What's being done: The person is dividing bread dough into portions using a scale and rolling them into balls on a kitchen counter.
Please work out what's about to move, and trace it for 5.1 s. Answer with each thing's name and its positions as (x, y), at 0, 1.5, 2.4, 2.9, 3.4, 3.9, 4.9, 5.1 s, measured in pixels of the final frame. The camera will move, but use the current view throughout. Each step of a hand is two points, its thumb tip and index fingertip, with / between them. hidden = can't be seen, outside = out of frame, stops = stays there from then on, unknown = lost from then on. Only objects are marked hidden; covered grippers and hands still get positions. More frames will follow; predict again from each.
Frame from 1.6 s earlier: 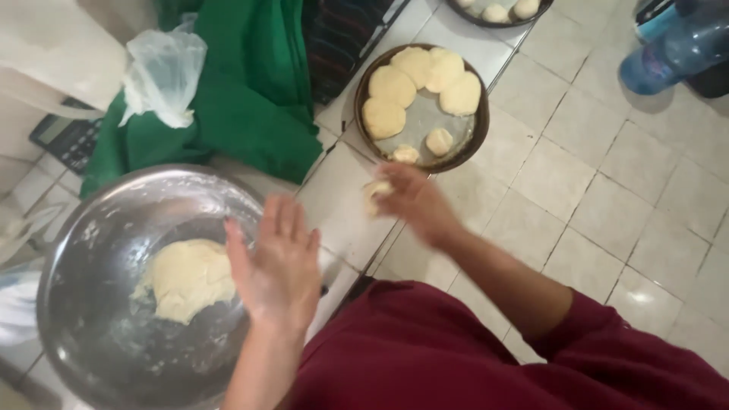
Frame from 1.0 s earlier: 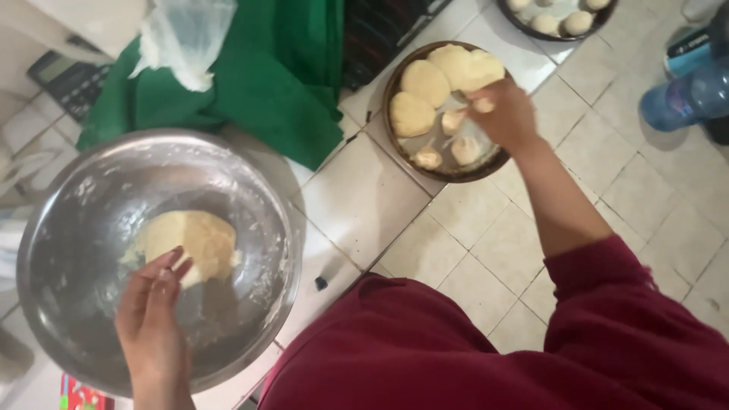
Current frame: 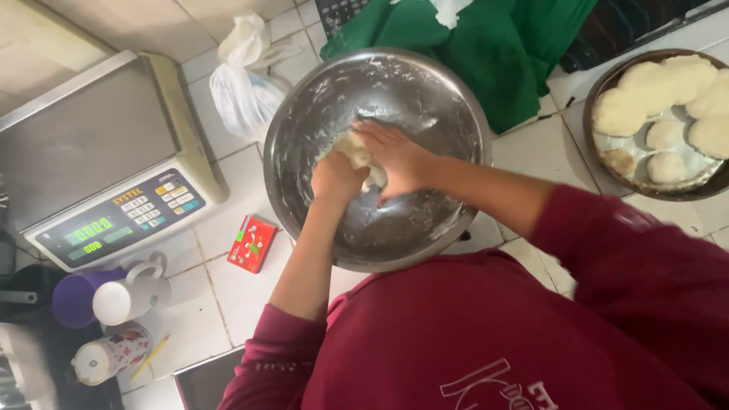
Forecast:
small dough ball: hidden (323, 163) (282, 157) (339, 174) (324, 172) (101, 145) (42, 173) (42, 173)
left hand: (365, 174)/(345, 170) (326, 177)/(317, 167) (286, 175)/(269, 139) (353, 177)/(310, 154) (336, 177)/(293, 144) (113, 145)/(83, 136) (211, 178)/(198, 165) (171, 170)/(158, 161)
right hand: (380, 206)/(354, 133) (351, 183)/(343, 143) (339, 189)/(335, 130) (332, 169)/(325, 153) (354, 165)/(344, 135) (399, 161)/(399, 137) (351, 164)/(365, 112) (374, 160)/(384, 121)

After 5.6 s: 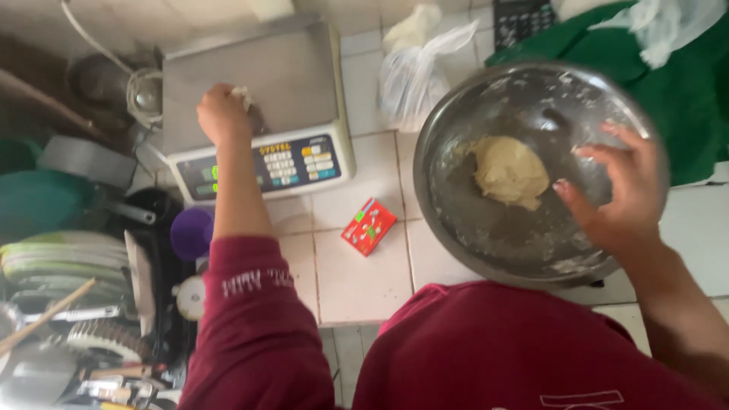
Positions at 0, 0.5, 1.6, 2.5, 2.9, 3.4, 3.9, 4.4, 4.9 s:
large lump of dough: (509, 171) (509, 171) (509, 171) (509, 171) (509, 171) (509, 171) (509, 171) (504, 157) (515, 149)
small dough ball: (240, 98) hidden hidden outside outside outside outside hidden hidden
left hand: (241, 92)/(234, 89) (461, 138)/(535, 92) (723, 192)/outside outside outside outside (470, 192)/(446, 138) (480, 182)/(483, 168) (490, 169)/(477, 159)
right hand: (562, 181)/(585, 151) (564, 210)/(549, 123) outside outside outside outside (722, 214)/outside (518, 195)/(520, 150) (464, 176)/(475, 148)

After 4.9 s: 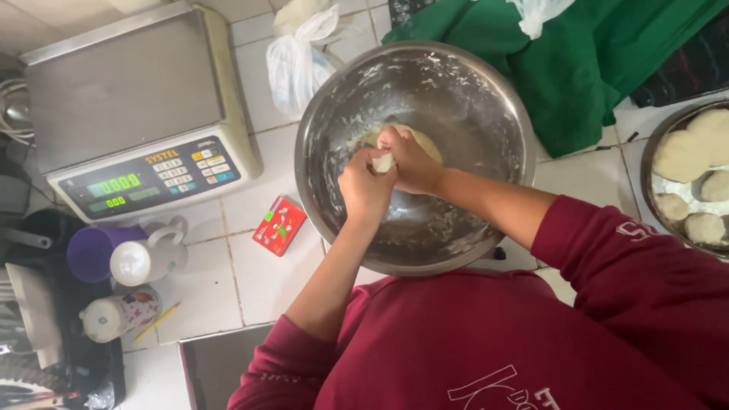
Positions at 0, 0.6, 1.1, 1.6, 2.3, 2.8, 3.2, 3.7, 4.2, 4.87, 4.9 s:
large lump of dough: (410, 145) (357, 159) (357, 159) (357, 159) (400, 146) (378, 151) (389, 160) stops
small dough ball: (382, 163) (360, 169) (123, 103) (117, 111) stops
left hand: (393, 166)/(381, 156) (363, 174)/(353, 159) (146, 122)/(105, 76) (81, 86)/(51, 77) (373, 170)/(373, 167) (373, 170)/(361, 165) (334, 172)/(335, 164) (66, 95)/(48, 82) (300, 161)/(295, 148) (108, 109)/(109, 108) (106, 108)/(105, 105)
right hand: (374, 173)/(380, 144) (379, 175)/(379, 159) (439, 171)/(448, 143) (457, 179)/(466, 160) (446, 171)/(453, 165) (374, 195)/(379, 150) (397, 175)/(394, 161) (416, 191)/(413, 142) (347, 160)/(342, 145) (445, 164)/(445, 145) (445, 163)/(444, 145)

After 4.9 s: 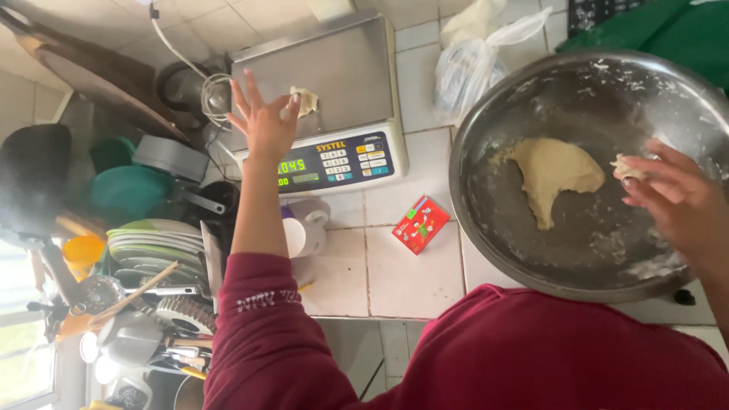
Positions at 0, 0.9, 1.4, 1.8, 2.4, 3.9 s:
small dough ball: (303, 101) (303, 101) (303, 101) (306, 96) (565, 163) hidden
left hand: (297, 102)/(293, 100) (255, 74)/(245, 64) (387, 155)/(377, 138) (302, 102)/(289, 83) (524, 163)/(550, 107) outside
right hand: (631, 184)/(631, 164) (620, 187)/(626, 155) (578, 222)/(589, 151) (594, 201)/(623, 122) (718, 67)/(717, 3) outside

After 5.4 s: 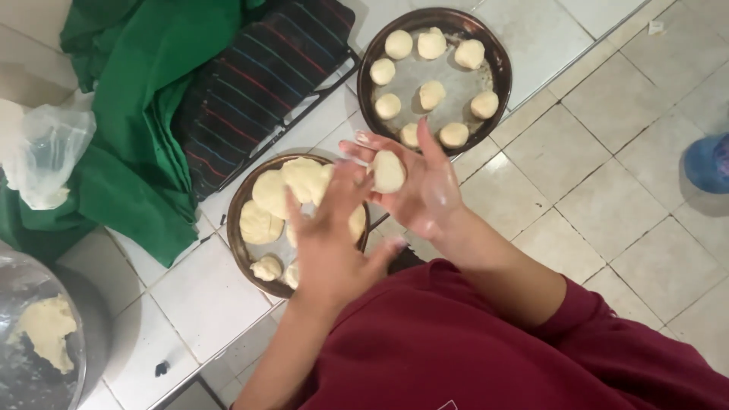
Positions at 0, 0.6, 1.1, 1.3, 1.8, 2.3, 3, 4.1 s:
small dough ball: (387, 171) (454, 73) (453, 82) (453, 81) (454, 76) stops
left hand: (396, 234)/(349, 171) (373, 222)/(364, 202) (360, 227)/(352, 210) (368, 225)/(360, 207) (362, 226)/(353, 207) (247, 241)/(283, 195) (163, 343)/(141, 345) (10, 335)/(9, 326)
right hand: (427, 118)/(362, 134) (458, 85)/(445, 50) (449, 97)/(425, 61) (438, 95)/(413, 82) (431, 118)/(398, 72) (340, 213)/(325, 203) (292, 231)/(280, 220) (8, 371)/outside

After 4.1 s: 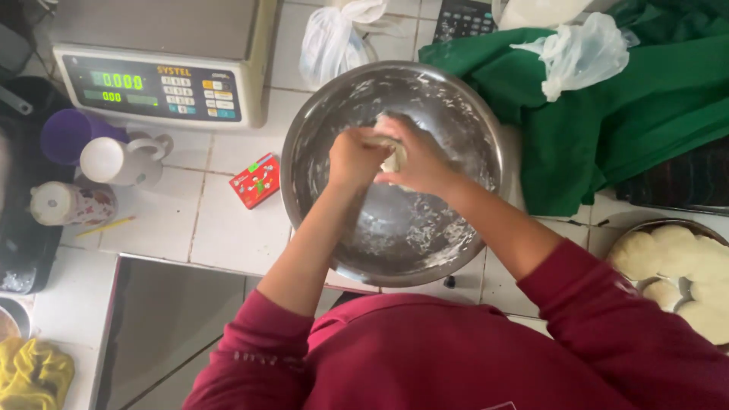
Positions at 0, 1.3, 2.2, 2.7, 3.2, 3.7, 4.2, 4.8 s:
small dough ball: hidden (391, 110) (158, 5) (158, 5) outside (331, 205) hidden hidden
left hand: (388, 152)/(378, 139) (340, 103)/(395, 73) outside outside outside (271, 163)/(380, 140) (299, 151)/(411, 161) (319, 143)/(445, 162)
right hand: (377, 182)/(381, 126) (440, 144)/(411, 79) (428, 222)/(432, 203) (428, 215)/(430, 210) (421, 204)/(420, 190) (312, 176)/(352, 118) (378, 232)/(413, 177) (377, 254)/(407, 221)

